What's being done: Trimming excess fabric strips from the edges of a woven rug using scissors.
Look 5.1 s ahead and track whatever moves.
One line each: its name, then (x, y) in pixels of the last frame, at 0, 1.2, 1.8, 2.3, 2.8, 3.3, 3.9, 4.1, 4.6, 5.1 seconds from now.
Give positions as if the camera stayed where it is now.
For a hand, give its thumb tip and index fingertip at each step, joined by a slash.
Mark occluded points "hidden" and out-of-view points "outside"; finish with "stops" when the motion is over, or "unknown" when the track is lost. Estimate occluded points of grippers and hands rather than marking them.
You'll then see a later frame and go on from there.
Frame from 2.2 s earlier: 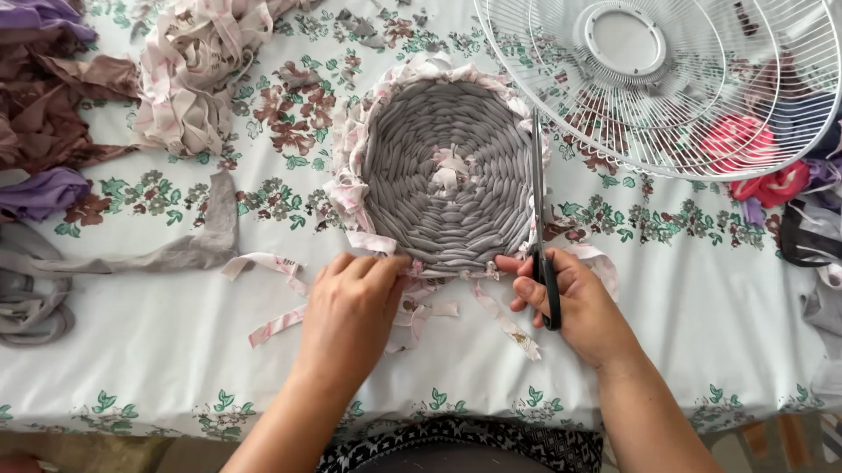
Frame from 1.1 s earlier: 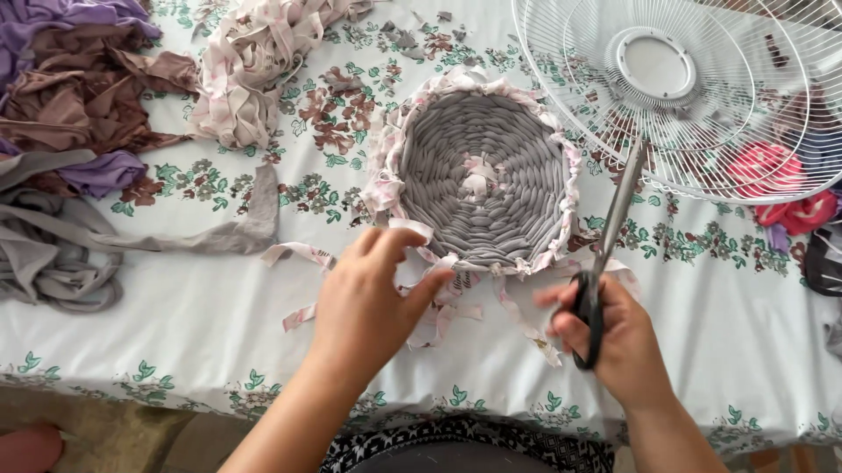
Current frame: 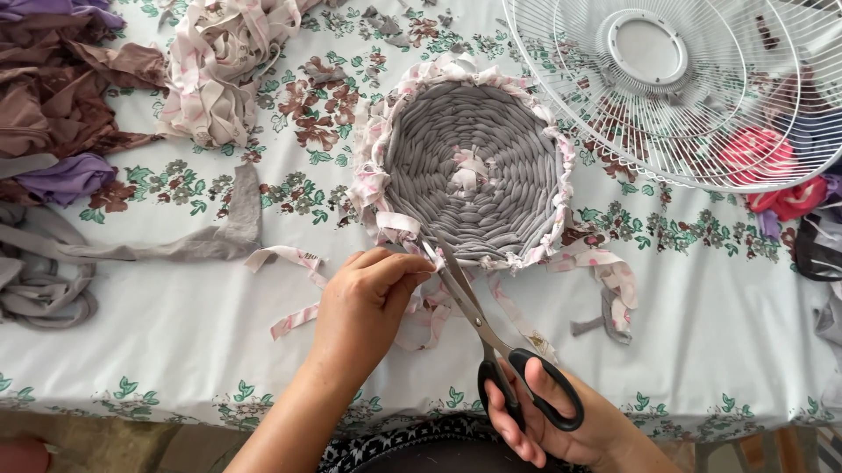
round gray woven rug with pink-white edge: (467, 171) (466, 172) (466, 173) (462, 179) (454, 187) (455, 188) (457, 182) (453, 187) (453, 189) (453, 196)
black-handled scissors: (487, 334) (538, 333) (489, 363) (483, 348) (481, 337) (561, 302) (479, 364) (462, 350) (447, 327) (458, 344)
bunch of pink-white fabric offcuts: (429, 313) (429, 313) (429, 313) (429, 313) (429, 313) (411, 330) (435, 340) stops
left hand: (418, 280)/(428, 271) (463, 331)/(460, 309) (416, 290)/(408, 292) (409, 305)/(416, 290) (407, 308)/(410, 300) (510, 424)/(524, 315) (386, 241)/(379, 238) (385, 280)/(383, 272) (385, 293)/(390, 285) (386, 290)/(385, 280)
right hand: (538, 359)/(498, 400) (587, 376)/(536, 406) (527, 385)/(506, 428) (511, 390)/(507, 420) (521, 370)/(502, 394) (582, 362)/(548, 375) (521, 402)/(495, 433) (504, 373)/(482, 416) (481, 357)/(460, 390) (485, 385)/(484, 408)

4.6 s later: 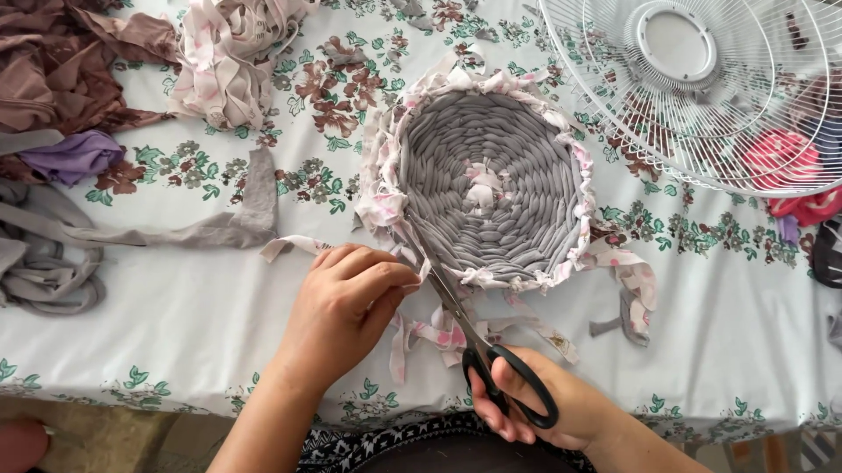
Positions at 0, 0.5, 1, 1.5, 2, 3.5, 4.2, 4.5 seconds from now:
round gray woven rug with pink-white edge: (484, 184) (485, 191) (497, 215) (462, 120) (463, 112) (465, 171) stops
black-handled scissors: (466, 326) (477, 343) (600, 378) (620, 353) (718, 313) (498, 365) (459, 335) (456, 331)
bunch of pink-white fabric offcuts: (442, 334) (442, 334) (442, 334) (442, 334) (645, 253) (666, 256) stops
left hand: (406, 290)/(412, 283) (409, 287)/(408, 277) (413, 281)/(450, 258) (399, 210)/(435, 191) (453, 211)/(449, 189) (386, 259)/(389, 234) (380, 282)/(385, 266) (387, 287)/(398, 270)
right hand: (503, 360)/(477, 391) (506, 388)/(501, 409) (622, 426)/(624, 416) (589, 395)/(581, 363) (707, 368)/(742, 369) (545, 421)/(516, 431) (507, 371)/(486, 399) (489, 368)/(476, 392)

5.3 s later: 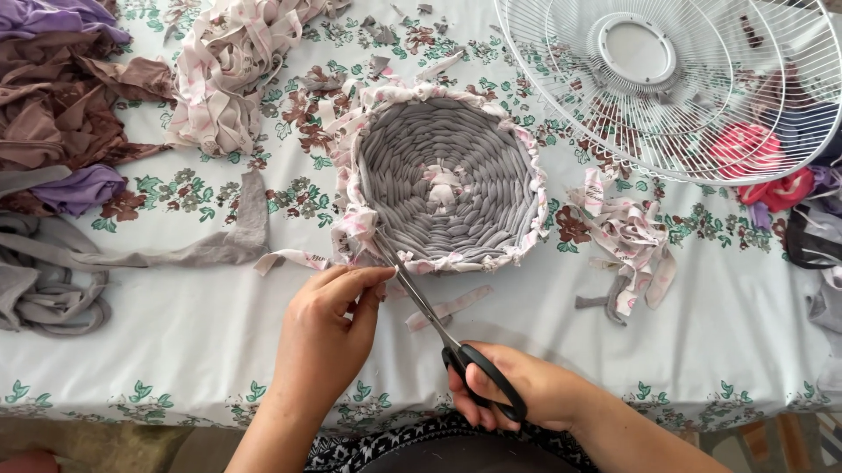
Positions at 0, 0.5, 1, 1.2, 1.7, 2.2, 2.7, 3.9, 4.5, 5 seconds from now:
round gray woven rug with pink-white edge: (443, 181) (446, 191) (464, 177) (486, 183) (491, 182) (486, 184) (489, 182) (473, 190) (476, 189) (469, 204)
black-handled scissors: (441, 328) (517, 401) (574, 266) (510, 229) (611, 251) (554, 262) (543, 254) (508, 379) (505, 370) (494, 349)
left hand: (375, 292)/(390, 277) (386, 295)/(390, 272) (402, 252)/(407, 235) (430, 275)/(443, 252) (418, 294)/(427, 276) (416, 273)/(429, 266) (470, 259)/(471, 250) (405, 277)/(405, 273) (406, 296)/(401, 292) (412, 312)/(409, 303)
right hand: (471, 367)/(462, 390) outside/(550, 463) (528, 337)/(548, 310) (489, 290)/(508, 258) (571, 312)/(580, 290) (527, 316)/(538, 291) (514, 319)/(524, 290) (562, 412)/(537, 440) (553, 404)/(534, 428) (545, 391)/(526, 402)

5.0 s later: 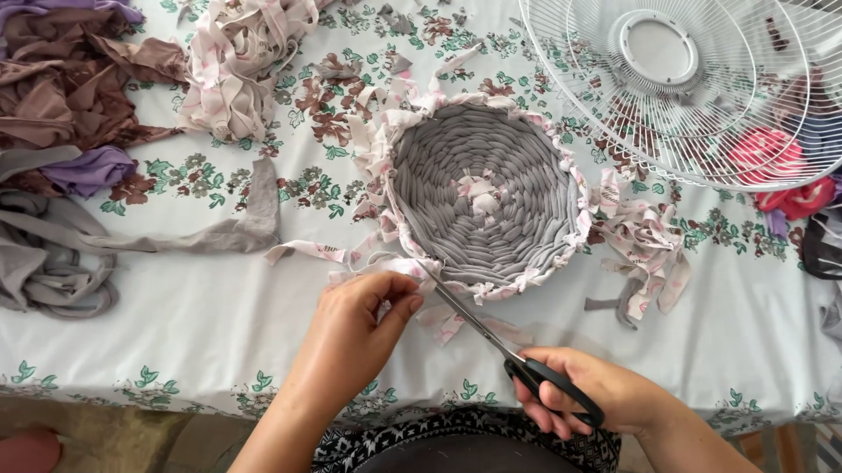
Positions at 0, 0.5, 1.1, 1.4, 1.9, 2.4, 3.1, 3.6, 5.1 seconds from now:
round gray woven rug with pink-white edge: (480, 196) (482, 197) (476, 202) (476, 207) (471, 181) (474, 167) (475, 167) (472, 163) (475, 178)
black-handled scissors: (497, 344) (510, 351) (489, 319) (494, 304) (539, 253) (521, 214) (526, 224) (538, 352) (492, 324)
left hand: (417, 304)/(414, 295) (417, 317)/(418, 274) (420, 311)/(418, 274) (422, 316)/(425, 280) (440, 301)/(428, 265) (416, 267)/(417, 261) (408, 285)/(428, 272) (440, 265)/(433, 267) (463, 301)/(455, 293)
right hand: (549, 387)/(527, 398) (569, 395)/(551, 401) (543, 359)/(520, 365) (532, 351)/(531, 362) (525, 302)/(525, 281) (502, 266)/(526, 248) (507, 269)/(528, 254) (601, 397)/(545, 417) (534, 362)/(491, 390)

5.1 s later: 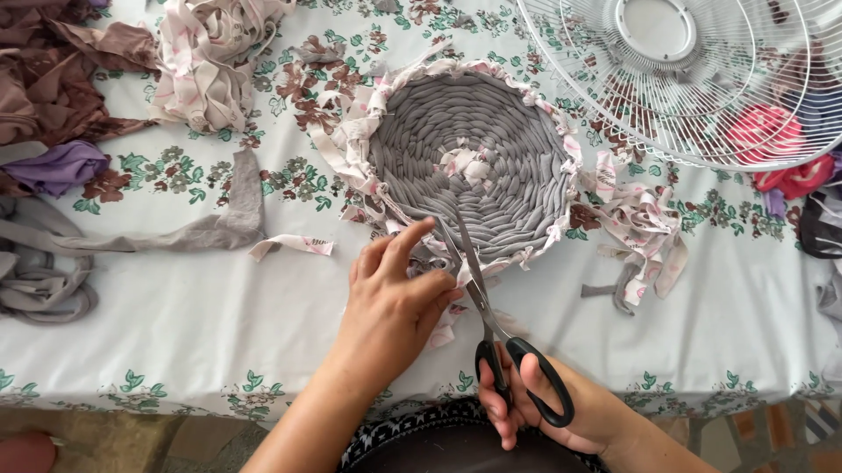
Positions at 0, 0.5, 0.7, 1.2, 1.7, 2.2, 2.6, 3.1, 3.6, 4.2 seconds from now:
round gray woven rug with pink-white edge: (467, 164) (467, 168) (468, 169) (472, 166) (470, 164) (465, 171) (467, 176) (466, 190) stops
black-handled scissors: (487, 317) (485, 317) (494, 314) (554, 345) (510, 348) (495, 330) (514, 340) (524, 314) (501, 297) (659, 311)
left hand: (456, 294)/(448, 286) (450, 301)/(449, 292) (449, 305)/(447, 297) (460, 278)/(448, 272) (442, 292)/(441, 288) (431, 283)/(437, 271) (442, 294)/(417, 212) (443, 304)/(441, 251) (351, 244)/(376, 220) (425, 285)/(424, 270)
right hand: (531, 356)/(486, 384) (519, 355)/(481, 382) (517, 350)/(497, 380) (577, 402)/(553, 400) (555, 384)/(520, 409) (527, 381)/(518, 393) (564, 398)/(519, 394) (556, 372)/(529, 378) (451, 385)/(466, 353) (624, 387)/(594, 367)

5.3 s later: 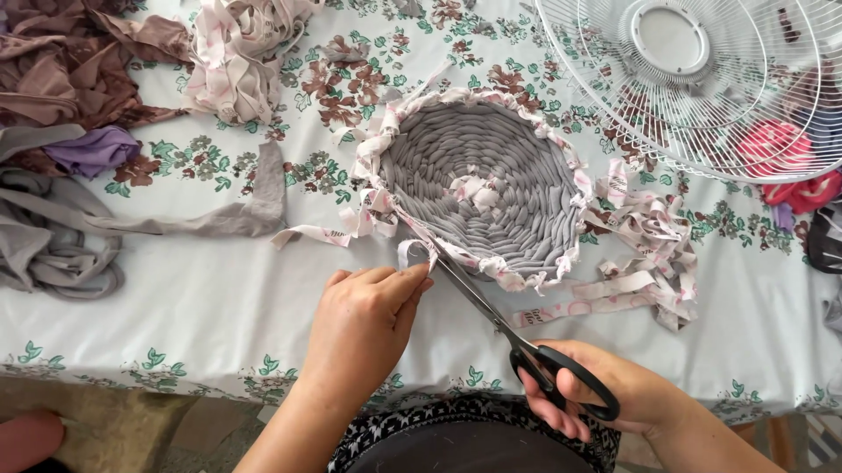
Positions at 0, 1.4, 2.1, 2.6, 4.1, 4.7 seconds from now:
round gray woven rug with pink-white edge: (476, 191) (465, 161) (458, 169) (463, 176) (498, 178) (499, 169)
black-handled scissors: (505, 328) (492, 322) (506, 309) (519, 294) (688, 253) (530, 240)
left hand: (421, 285)/(428, 273) (424, 274)/(426, 251) (420, 274)/(408, 211) (435, 281)/(416, 244) (352, 272)/(359, 264) (323, 224)/(322, 223)
right hand: (565, 373)/(536, 391) (532, 353)/(513, 382) (540, 357)/(537, 359) (559, 348)/(544, 355) (627, 310)/(634, 278) (512, 290)/(519, 278)

